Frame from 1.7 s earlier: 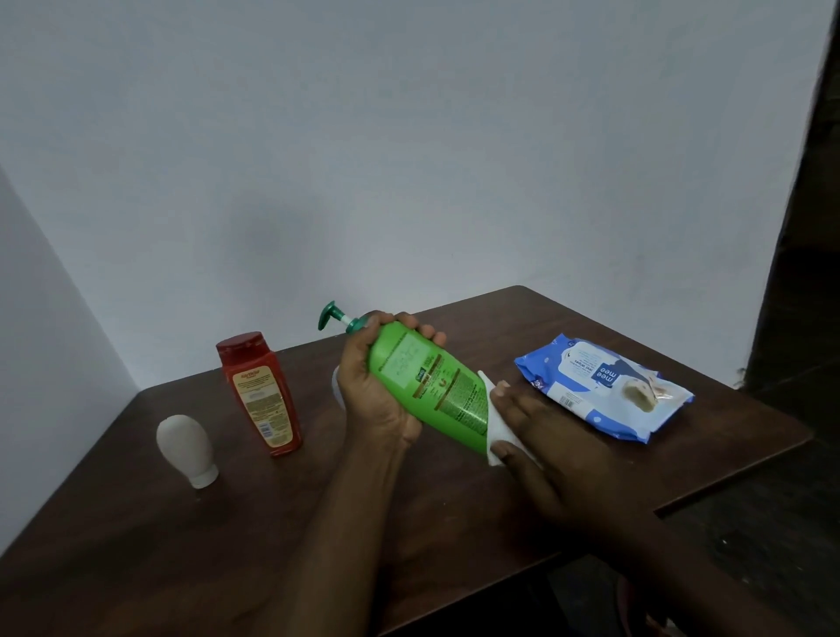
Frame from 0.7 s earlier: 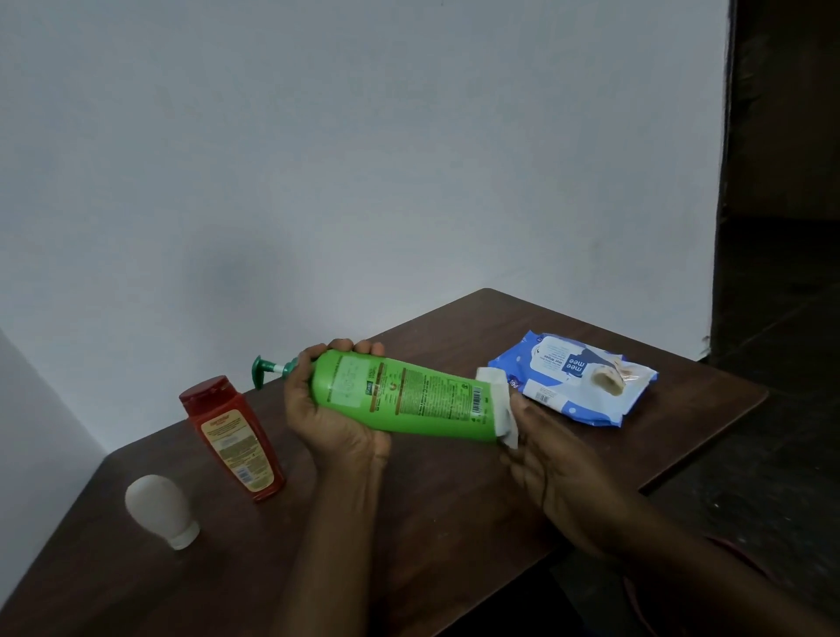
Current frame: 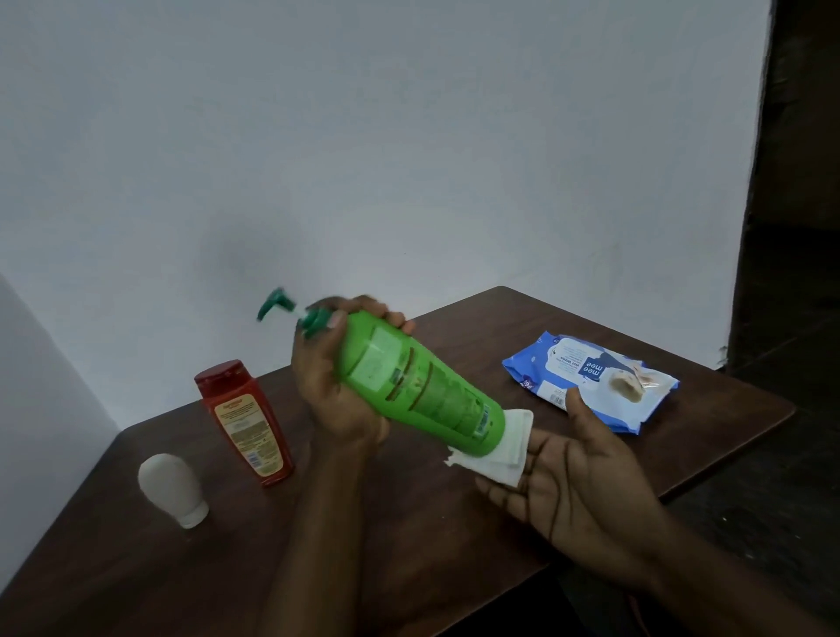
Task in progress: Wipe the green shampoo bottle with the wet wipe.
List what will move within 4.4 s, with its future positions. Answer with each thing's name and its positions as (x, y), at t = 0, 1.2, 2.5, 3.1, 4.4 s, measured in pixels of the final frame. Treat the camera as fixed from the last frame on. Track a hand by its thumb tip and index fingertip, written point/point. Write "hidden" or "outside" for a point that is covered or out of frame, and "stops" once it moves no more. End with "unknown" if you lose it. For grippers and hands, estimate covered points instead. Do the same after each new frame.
green pump shampoo bottle: (413, 381) (496, 369) (472, 387) (440, 336) (463, 409)
white wet wipe: (499, 453) (466, 440) (502, 399) (435, 371) (477, 339)
left hand: (358, 308)/(368, 305) (481, 238)/(482, 242) (486, 263)/(438, 324) (437, 272)/(427, 348) (442, 301)/(455, 316)
right hand: (564, 386)/(477, 424) (533, 416)/(498, 412) (502, 438)/(501, 378) (408, 476)/(426, 386) (469, 320)/(468, 330)

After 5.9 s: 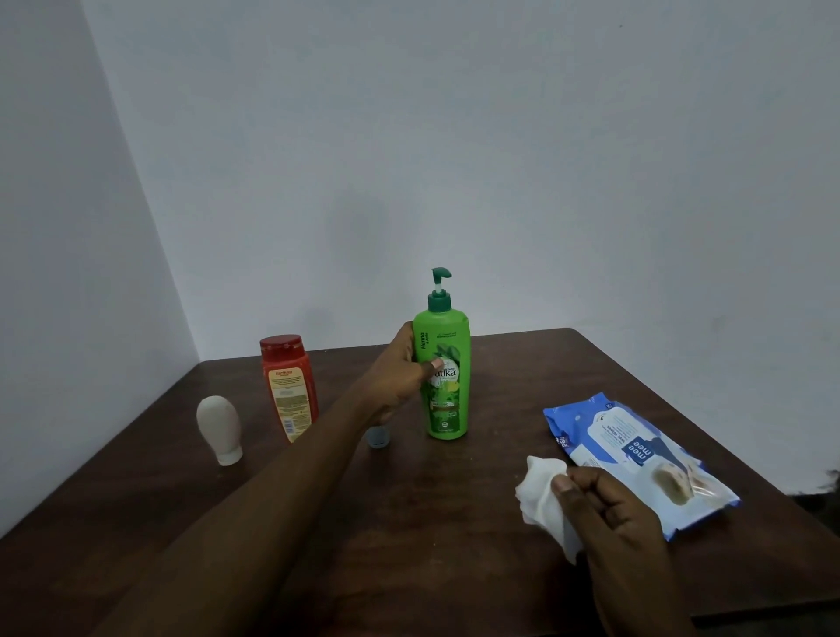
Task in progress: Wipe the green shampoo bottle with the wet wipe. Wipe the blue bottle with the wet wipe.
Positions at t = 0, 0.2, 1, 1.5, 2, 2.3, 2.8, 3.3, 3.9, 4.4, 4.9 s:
green pump shampoo bottle: (444, 368) (439, 368) (402, 355) stops
white wet wipe: (547, 502) (546, 502) (547, 501) (392, 382) (404, 350) (409, 341) (375, 363) (405, 348) (392, 350) (404, 348) (404, 349)
small pale blue bottle: (378, 435) (378, 435) (378, 435) (364, 410) (355, 355) (374, 361) (370, 358) (372, 370) (365, 378) (372, 373) (374, 372)
left hand: (439, 366)/(441, 332) (435, 365)/(437, 334) (388, 457)/(354, 412) (381, 446)/(358, 402) (364, 404)/(352, 376) (368, 403)/(358, 376) (365, 399)/(351, 382) (371, 407)/(352, 391) (369, 405)/(350, 389) (365, 408)/(357, 385) (365, 406)/(356, 385)
right hand: (554, 480)/(552, 485) (553, 482)/(552, 487) (553, 477)/(549, 473) (403, 369)/(400, 376) (421, 354)/(416, 339) (428, 352)/(421, 327) (387, 381)/(372, 360) (417, 362)/(404, 337) (406, 370)/(393, 349) (421, 365)/(410, 348) (425, 370)/(413, 350)

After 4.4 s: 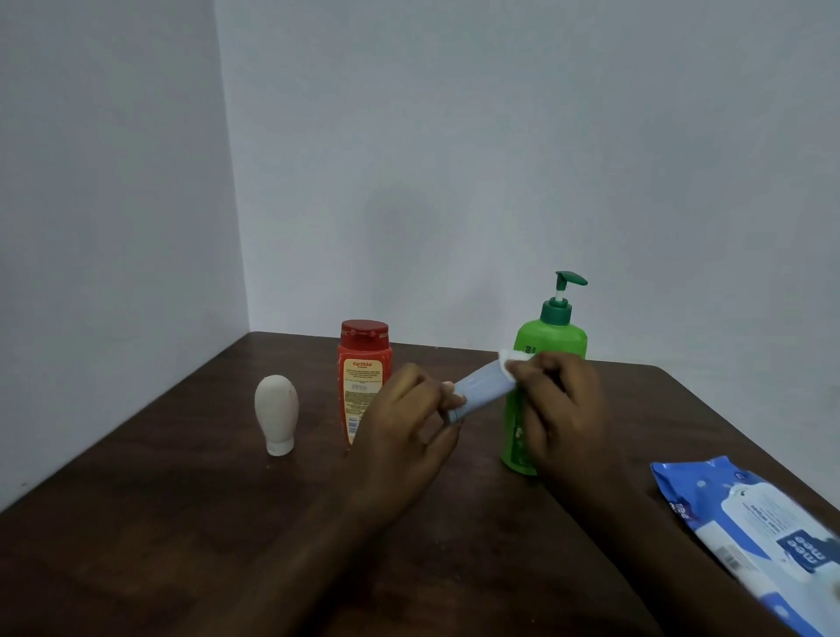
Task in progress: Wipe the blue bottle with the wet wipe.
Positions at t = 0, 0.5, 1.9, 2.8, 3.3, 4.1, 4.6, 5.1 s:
white wet wipe: (513, 361) (512, 363) (519, 376) (479, 369) (493, 369) (468, 387) (471, 374) (472, 373)
small pale blue bottle: (482, 387) (487, 387) (504, 403) (476, 382) (473, 378) (477, 407) (508, 367) (495, 364)
left hand: (457, 426)/(457, 397) (458, 423)/(458, 398) (465, 435)/(483, 418) (456, 417)/(449, 400) (446, 406)/(448, 401) (459, 424)/(474, 406) (452, 417)/(452, 411) (457, 420)/(445, 406)
right hand: (535, 387)/(520, 363) (538, 394)/(522, 366) (545, 391)/(523, 377) (509, 403)/(481, 377) (519, 393)/(494, 363) (499, 409)/(473, 381) (489, 411)/(465, 386) (497, 407)/(467, 382)

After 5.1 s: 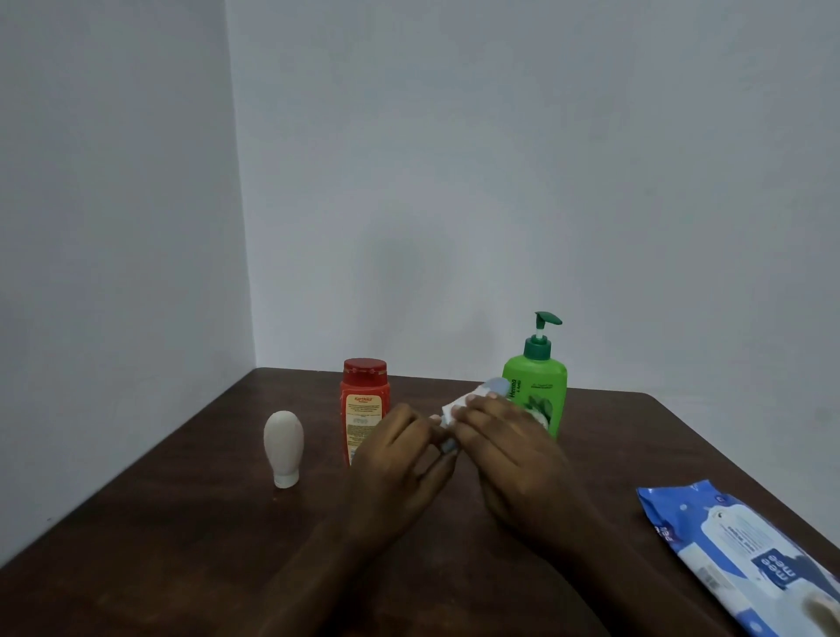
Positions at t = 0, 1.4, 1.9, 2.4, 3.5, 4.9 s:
white wet wipe: (461, 406) (471, 388) (484, 382) (499, 376) (508, 372) (465, 399)
small pale blue bottle: (482, 397) (463, 394) (470, 399) (471, 401) (471, 411) (461, 395)
left hand: (449, 449)/(437, 436) (437, 419)/(430, 420) (445, 423)/(446, 418) (440, 423)/(441, 409) (443, 424)/(467, 430) (442, 409)/(465, 420)
right hand: (484, 436)/(457, 414) (493, 431)/(469, 401) (508, 425)/(482, 394) (526, 413)/(500, 382) (541, 408)/(515, 374) (482, 445)/(463, 410)

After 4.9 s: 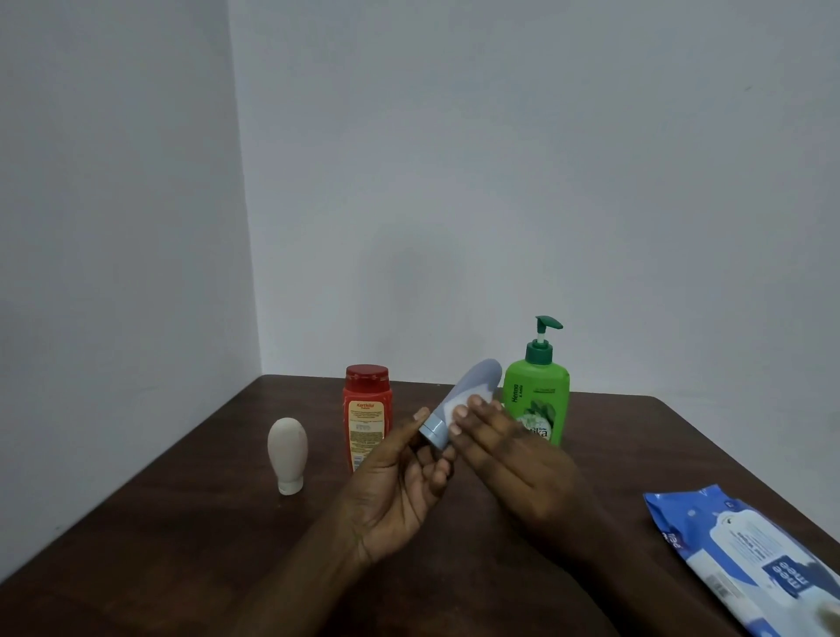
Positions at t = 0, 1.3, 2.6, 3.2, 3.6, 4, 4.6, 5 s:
white wet wipe: (466, 405) (502, 398) (535, 399) (479, 398) (507, 386) (469, 414) (461, 435) (534, 398)
small pale blue bottle: (462, 401) (478, 419) (454, 398) (472, 406) (480, 415) (473, 405) (459, 412) (443, 437)
left hand: (442, 415)/(467, 426) (451, 448)/(450, 444) (450, 437)/(422, 425) (457, 430)/(458, 426) (459, 454)/(469, 440) (461, 448)/(465, 426) (466, 469)/(462, 434) (459, 481)/(443, 447)
right hand: (483, 451)/(464, 416) (535, 427)/(504, 389) (568, 400)/(551, 375) (489, 438)/(468, 409) (530, 410)/(512, 379) (476, 448)/(459, 420) (487, 451)/(458, 426) (567, 407)/(543, 383)

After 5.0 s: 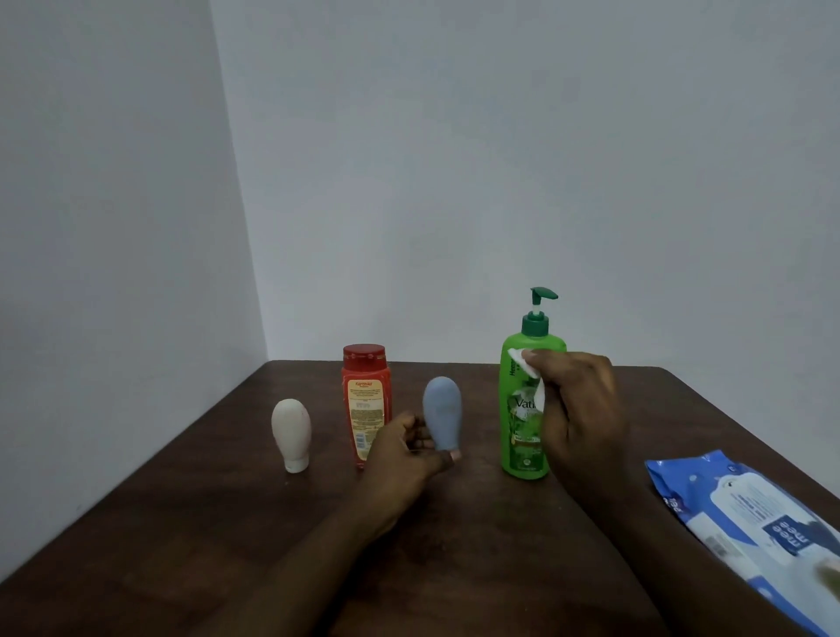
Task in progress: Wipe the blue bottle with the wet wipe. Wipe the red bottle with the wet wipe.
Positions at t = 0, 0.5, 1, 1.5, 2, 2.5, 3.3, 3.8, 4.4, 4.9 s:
white wet wipe: (528, 369) (534, 367) (526, 374) (515, 377) (502, 381) (493, 384) (411, 351) (375, 395) (390, 390) (384, 430)
small pale blue bottle: (442, 412) (446, 428) (445, 432) (448, 429) (440, 437) (440, 437) (440, 437) (440, 437) (440, 437) hidden
red bottle with yellow label: (366, 406) (366, 406) (366, 406) (366, 406) (366, 406) (366, 406) (371, 435) (367, 428) (382, 449) (338, 399)
left hand: (459, 454)/(442, 422) (455, 462)/(440, 419) (459, 472)/(421, 396) (450, 431)/(437, 408) (471, 446)/(406, 382) (348, 311)/(344, 306) (365, 352)/(379, 350) (350, 347)/(365, 345) (373, 362)/(389, 361) (307, 336)/(313, 340)
right hand: (561, 377)/(537, 354) (565, 376)/(540, 351) (556, 383)/(531, 357) (538, 382)/(516, 359) (528, 386)/(505, 364) (519, 390)/(494, 369) (430, 345)/(412, 328) (393, 416)/(379, 395) (409, 405)/(391, 383) (394, 430)/(377, 431)

